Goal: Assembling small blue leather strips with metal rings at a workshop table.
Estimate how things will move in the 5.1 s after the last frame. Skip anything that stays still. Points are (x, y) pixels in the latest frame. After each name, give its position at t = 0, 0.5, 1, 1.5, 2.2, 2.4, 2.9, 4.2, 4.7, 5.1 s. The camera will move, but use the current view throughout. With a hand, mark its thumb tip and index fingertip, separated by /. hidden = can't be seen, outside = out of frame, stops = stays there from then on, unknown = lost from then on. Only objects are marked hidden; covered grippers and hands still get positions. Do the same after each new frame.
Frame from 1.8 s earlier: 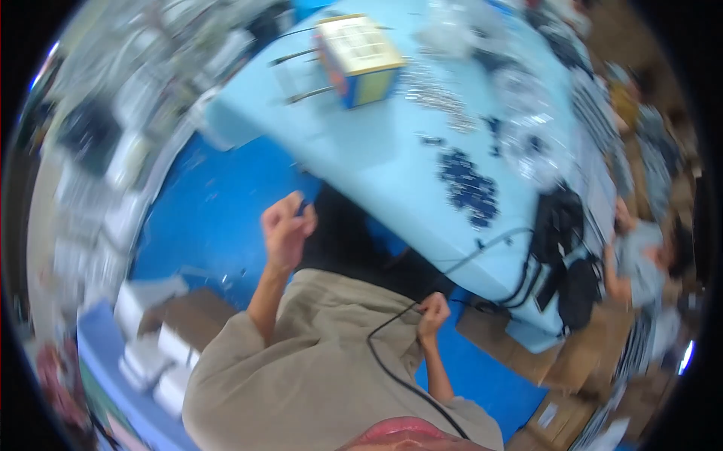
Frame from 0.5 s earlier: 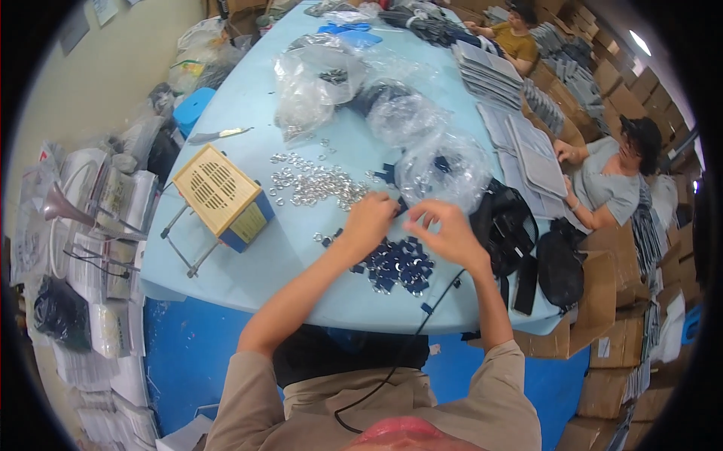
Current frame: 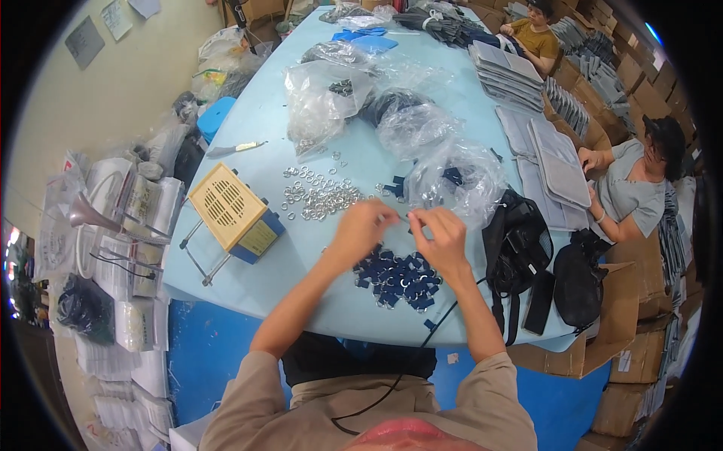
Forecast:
small metal ring: hidden hidden (346, 196) (371, 196) (400, 214) (399, 213) (393, 209) (405, 209) stops
left hand: (390, 217)/(390, 214) (348, 184)/(343, 173) (354, 201)/(353, 195) (369, 196)/(366, 197) (396, 218)/(399, 208) (395, 215)/(398, 204) (389, 209)/(393, 200) (395, 214)/(400, 200) (390, 216)/(394, 201) (389, 217)/(395, 204)
right hand: (412, 216)/(416, 216) (409, 223)/(408, 214) (417, 221)/(412, 213) (417, 224)/(414, 217) (420, 205)/(419, 195) (417, 205)/(418, 198) (410, 210)/(409, 201) (410, 212)/(412, 201) (407, 215)/(407, 204) (405, 218)/(404, 207)

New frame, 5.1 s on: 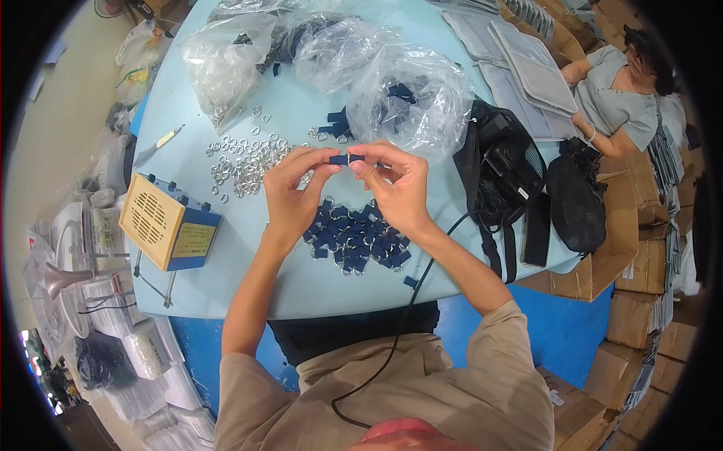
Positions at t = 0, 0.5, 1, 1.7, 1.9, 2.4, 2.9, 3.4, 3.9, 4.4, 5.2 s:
small blue leather strip: (346, 159) (345, 161) (345, 159) (358, 163) (353, 161) (349, 161) (359, 157) (347, 169) (207, 266) (160, 284) (163, 280)
left hand: (333, 168)/(335, 152) (333, 167)/(334, 154) (333, 164)/(336, 152) (349, 165)/(354, 153) (349, 166)/(349, 152) (346, 169)/(342, 158) (354, 167)/(346, 162) (344, 179)/(341, 170) (203, 276)/(197, 273) (157, 289)/(150, 294) (160, 284)/(153, 287)
right hand: (350, 165)/(347, 152) (352, 164)/(349, 153) (356, 162)/(353, 155) (356, 164)/(353, 152) (355, 168)/(352, 150) (353, 168)/(349, 155) (367, 161)/(360, 153) (354, 168)/(350, 162) (340, 184)/(337, 181) (335, 184)/(334, 183) (334, 187)/(334, 187)

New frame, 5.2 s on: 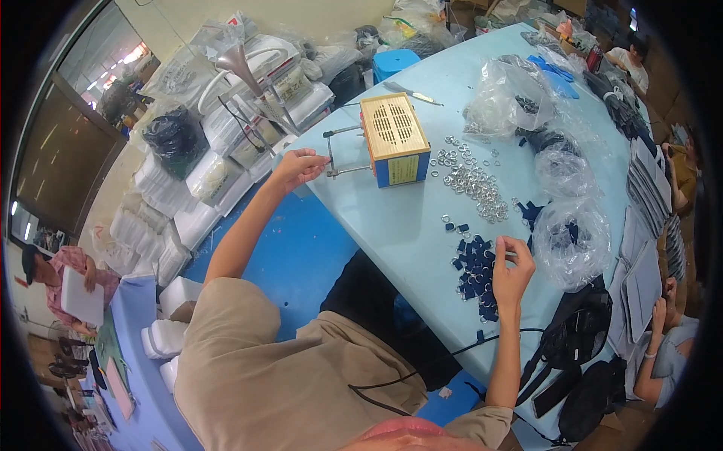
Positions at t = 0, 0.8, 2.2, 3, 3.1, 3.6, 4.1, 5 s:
small blue leather strip: (328, 160) (329, 155) (506, 236) (501, 230) (498, 214) (502, 239) stops
small metal ring: hidden (322, 154) (502, 233) hidden hidden hidden hidden hidden
left hand: (325, 159)/(315, 155) (332, 164)/(317, 157) (503, 239)/(501, 228) (508, 235)/(503, 228) (506, 217)/(501, 211) (499, 240)/(502, 226) (500, 220)/(494, 219) (479, 249)/(484, 238)
right hand: (501, 240)/(500, 240) (502, 244)/(501, 243) (512, 240)/(518, 240) (569, 230)/(569, 220) (571, 231)/(581, 208) (573, 239)/(579, 221) (575, 240)/(576, 232) (509, 251)/(513, 243)

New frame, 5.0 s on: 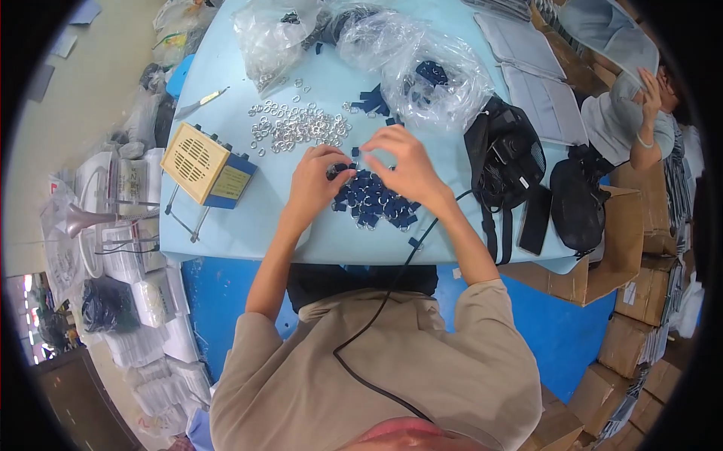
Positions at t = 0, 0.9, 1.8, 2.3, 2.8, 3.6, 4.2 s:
blue leather loop with metal ring: hidden (355, 159) (350, 166) (350, 166) (346, 174) (360, 196) (353, 185)
left hand: (351, 173)/(348, 160) (354, 167)/(354, 157) (343, 174)/(348, 159) (340, 170)/(347, 158) (343, 179)/(346, 165) (353, 196)/(351, 184) (347, 193)/(346, 177)
right hand: (375, 155)/(372, 145) (363, 154)/(360, 151) (359, 166)/(356, 159) (358, 164)/(355, 160) (358, 172)/(353, 166) (373, 193)/(369, 186) (366, 185)/(362, 176)

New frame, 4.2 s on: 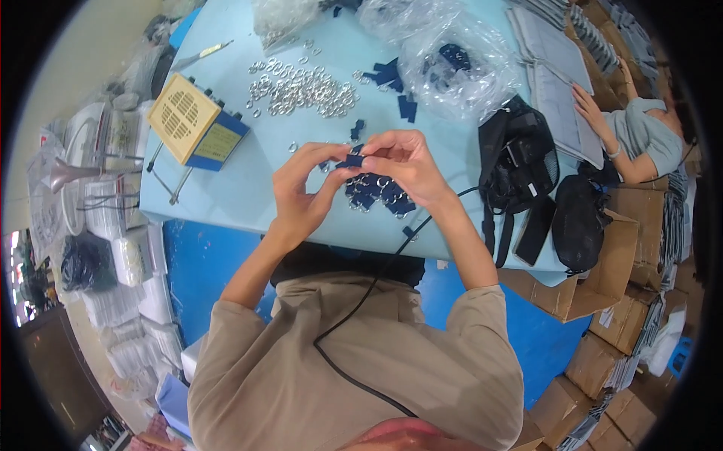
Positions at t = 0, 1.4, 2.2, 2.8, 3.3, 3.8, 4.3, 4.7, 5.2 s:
blue leather loop with metal ring: (352, 161) (384, 127) stops
blue leather loop with metal ring: hidden (353, 142) (351, 147) (343, 148) (349, 151) (346, 158) (347, 163) (345, 167) (343, 178)
left hand: (344, 169)/(347, 151) (343, 150)/(344, 140) (345, 158)/(347, 148) (340, 158)/(340, 138) (341, 160)/(340, 140) (339, 154)/(340, 149) (338, 154)/(345, 158) (338, 165)/(341, 162) (334, 173)/(345, 176)
right hand: (367, 163)/(364, 153) (356, 149)/(354, 136) (359, 154)/(355, 140) (354, 154)/(351, 142) (356, 151)/(350, 142) (351, 159)/(348, 149) (354, 163)/(351, 155) (353, 171)/(347, 157) (348, 184)/(342, 168)

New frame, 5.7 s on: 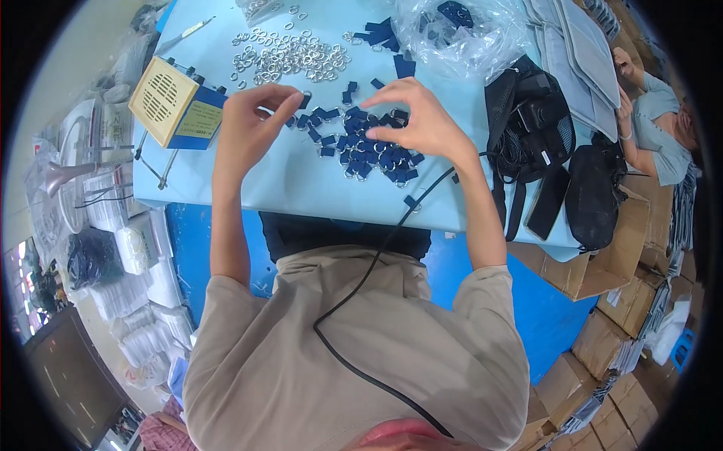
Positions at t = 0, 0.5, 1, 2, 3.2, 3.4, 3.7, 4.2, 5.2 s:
blue leather loop with metal ring: hidden (364, 127) (337, 132) (336, 140) hidden hidden hidden hidden hidden
small blue leather strip: hidden hidden hidden hidden (362, 35) (372, 25) (373, 31) (389, 77) (391, 82)
left hand: (296, 97)/(296, 90) (342, 148)/(339, 135) (331, 140)/(332, 127) (325, 142)/(329, 128) (357, 57)/(358, 50) (368, 29)/(369, 23) (359, 35)/(362, 30) (366, 84)/(374, 71) (380, 87)/(387, 78)
right hand: (372, 131)/(367, 107) (373, 132)/(372, 122) (351, 134)/(347, 123) (345, 141)/(346, 128) (375, 105)/(374, 101) (391, 89)/(393, 86) (397, 82)/(399, 76) (391, 90)/(392, 66) (398, 94)/(397, 83)

